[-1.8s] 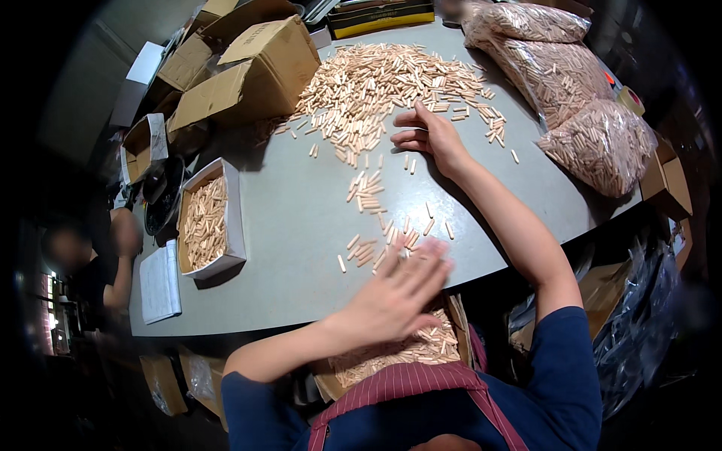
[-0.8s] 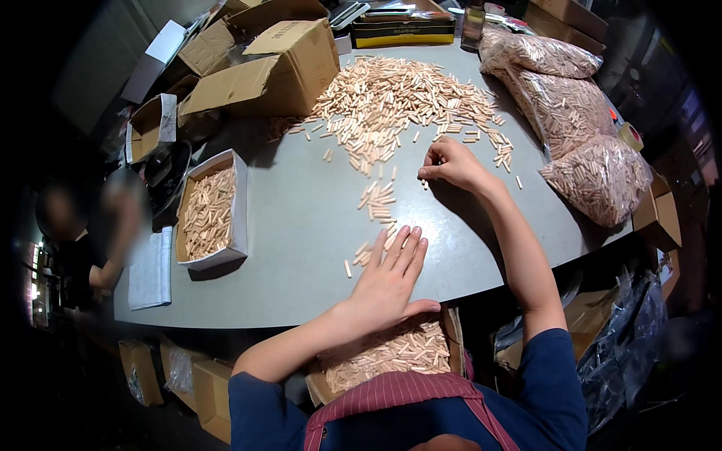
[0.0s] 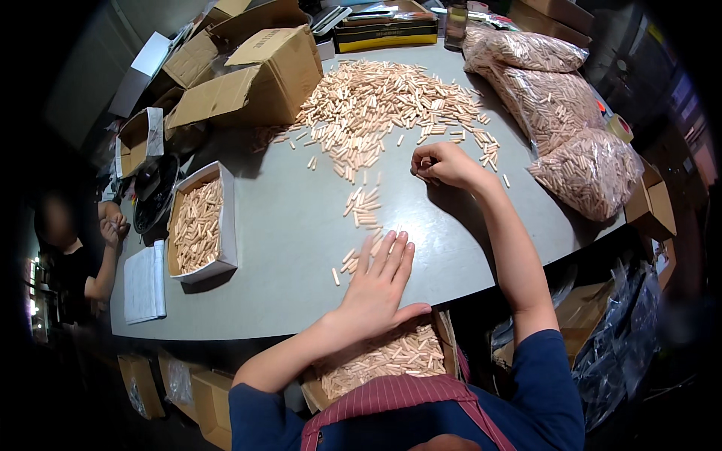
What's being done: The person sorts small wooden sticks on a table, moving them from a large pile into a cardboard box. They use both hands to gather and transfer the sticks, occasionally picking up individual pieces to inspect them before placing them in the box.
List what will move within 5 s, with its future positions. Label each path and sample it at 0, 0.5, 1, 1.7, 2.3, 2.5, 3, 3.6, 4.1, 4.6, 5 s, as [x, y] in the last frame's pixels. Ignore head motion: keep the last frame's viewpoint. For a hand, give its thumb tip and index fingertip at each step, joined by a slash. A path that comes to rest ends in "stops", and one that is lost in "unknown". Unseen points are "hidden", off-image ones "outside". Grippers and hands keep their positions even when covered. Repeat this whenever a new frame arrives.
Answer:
small bunch of wooden sticks: [363, 257] [363, 255] [361, 259] [371, 275] [373, 282] [375, 285] [378, 288] [373, 289] [367, 356] hidden hidden
pair of wooden sticks: [429, 180] [429, 182] [420, 198] [403, 196] hidden hidden hidden hidden hidden hidden hidden
left hand: [426, 307]/[406, 246] [423, 307]/[407, 246] [421, 307]/[407, 248] [324, 261]/[337, 240] [333, 286]/[344, 271] [329, 292]/[342, 278] [368, 264]/[389, 251] [364, 235]/[390, 236] [375, 333]/[394, 336] [396, 245]/[361, 184] [394, 203]/[384, 170]
right hand: [420, 174]/[421, 173] [437, 172]/[435, 169] [418, 196]/[420, 190] [388, 187]/[390, 191] [390, 182]/[392, 186] [390, 181]/[392, 186] [391, 181]/[390, 185] [390, 180]/[389, 184] [390, 180]/[390, 185] [397, 151]/[398, 140] [399, 151]/[395, 152]

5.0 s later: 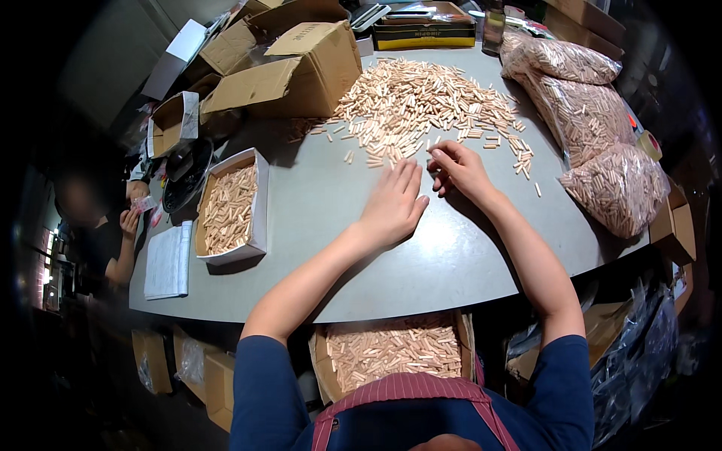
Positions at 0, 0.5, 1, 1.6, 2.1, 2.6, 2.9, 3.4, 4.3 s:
small bunch of wooden sticks: [399, 194] [374, 253] [372, 271] [369, 274] stops
left hand: [426, 203]/[418, 169] [393, 298]/[404, 251] [321, 263]/[315, 232] [345, 278]/[333, 239] [357, 307]/[342, 265] [331, 295]/[329, 263] [336, 276]/[337, 251] [343, 310]/[340, 306] [245, 229]/[239, 211]
right hand: [434, 151]/[430, 153] [434, 154]/[429, 155] [422, 170]/[419, 163] [422, 172]/[419, 164] stops

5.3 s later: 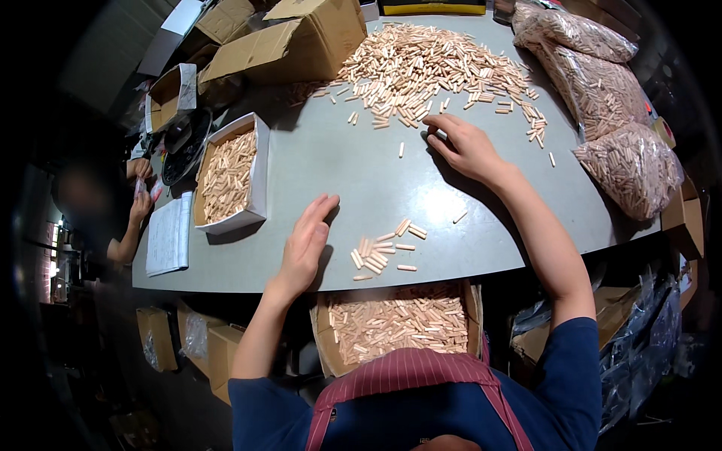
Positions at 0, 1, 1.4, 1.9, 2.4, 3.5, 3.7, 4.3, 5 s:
small bunch of wooden sticks: [382, 249] [388, 248] [392, 251] [408, 248] [407, 306] hidden hidden hidden hidden
large handful of wooden sticks: hidden hidden hidden hidden hidden [387, 99] [387, 99] [384, 101] [385, 166]
left hand: [325, 223]/[333, 198] [395, 275]/[400, 221] [398, 285]/[387, 211] [419, 301]/[443, 206] [425, 314]/[455, 293] [344, 103]/[330, 84] [363, 120]/[354, 90] [402, 98]/[393, 75] [405, 165]/[412, 144]
right hand: [430, 137]/[426, 123] [431, 140]/[426, 122] [430, 141]/[425, 115] [426, 139]/[427, 102] [432, 134]/[431, 114] [433, 121]/[435, 110] [438, 122]/[441, 111] [432, 122]/[434, 108] [414, 155]/[413, 150]

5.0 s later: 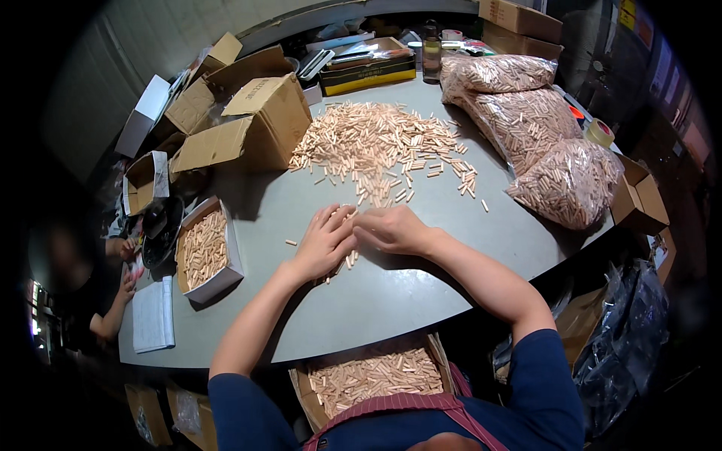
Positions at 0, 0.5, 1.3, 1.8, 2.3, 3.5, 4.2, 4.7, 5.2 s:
large handful of wooden sticks: [336, 246] [329, 255] [347, 243] [345, 244] [342, 248] [341, 248] [360, 254] [372, 260] [361, 259]
left hand: [355, 241]/[359, 221] [333, 300]/[332, 263] [361, 274]/[351, 236] [351, 269]/[331, 227] [326, 253]/[322, 253] [259, 259]/[242, 248] [353, 250]/[346, 218] [367, 273]/[359, 234] [385, 308]/[397, 284]
right hand: [359, 232]/[358, 228] [358, 244]/[359, 236] [414, 178]/[417, 176] [387, 201]/[381, 196] [362, 246]/[355, 236] [358, 259]/[345, 228] [370, 215]/[369, 183] [368, 220]/[368, 187] [368, 225]/[370, 196]

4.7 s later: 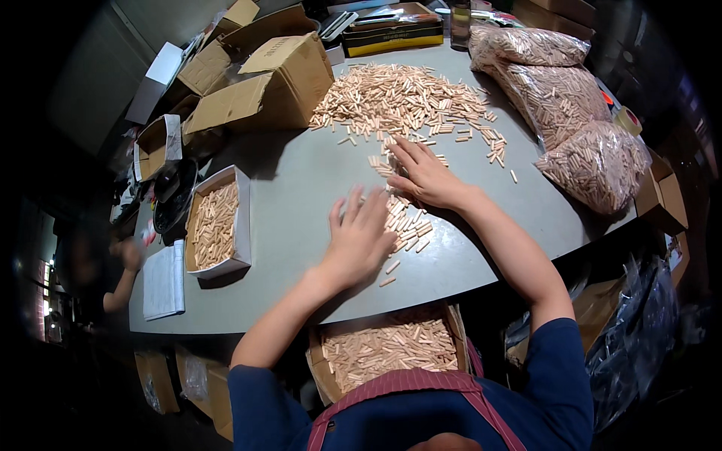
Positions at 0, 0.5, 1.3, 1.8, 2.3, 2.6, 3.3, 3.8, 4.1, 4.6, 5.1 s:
large handful of wooden sticks: [395, 223] [384, 222] [385, 225] [383, 231] [383, 231] [383, 231] [388, 230] [388, 239] [385, 243] [386, 240] [393, 227]
left hand: [389, 237]/[383, 196] [406, 275]/[420, 250] [385, 279]/[393, 251] [366, 301]/[368, 290] [373, 302]/[372, 297] [378, 298]/[376, 295] [371, 272]/[365, 226] [377, 327]/[369, 269] [331, 293]/[313, 251] [333, 262]/[345, 235] [319, 307]/[353, 301]

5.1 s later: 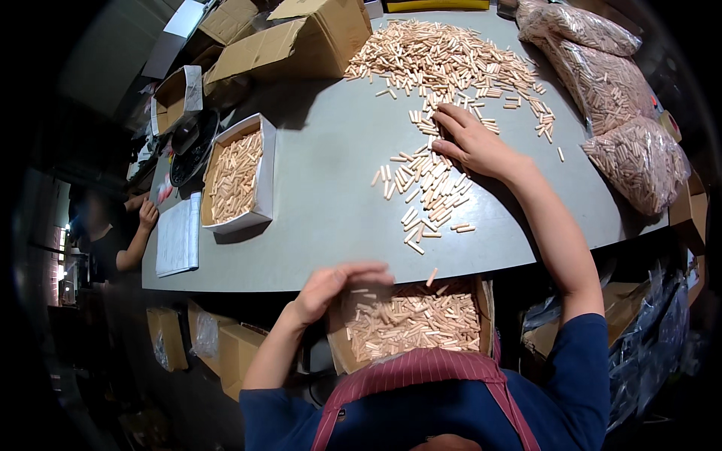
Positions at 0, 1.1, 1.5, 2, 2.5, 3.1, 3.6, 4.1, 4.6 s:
large handful of wooden sticks: [429, 189] [416, 198] [421, 203] [419, 207] [427, 210] [421, 219] stops
left hand: [344, 270]/[381, 265] [382, 179]/[383, 143] [411, 256]/[423, 200] [398, 241]/[389, 188] [403, 271]/[420, 227] [371, 253]/[379, 215] [366, 295]/[369, 251] [343, 265]/[349, 233] [414, 278]/[419, 226]
right hand: [436, 145]/[437, 116] [411, 146]/[416, 116] [436, 122]/[444, 108] [432, 129]/[442, 105] [431, 133]/[441, 112] stops

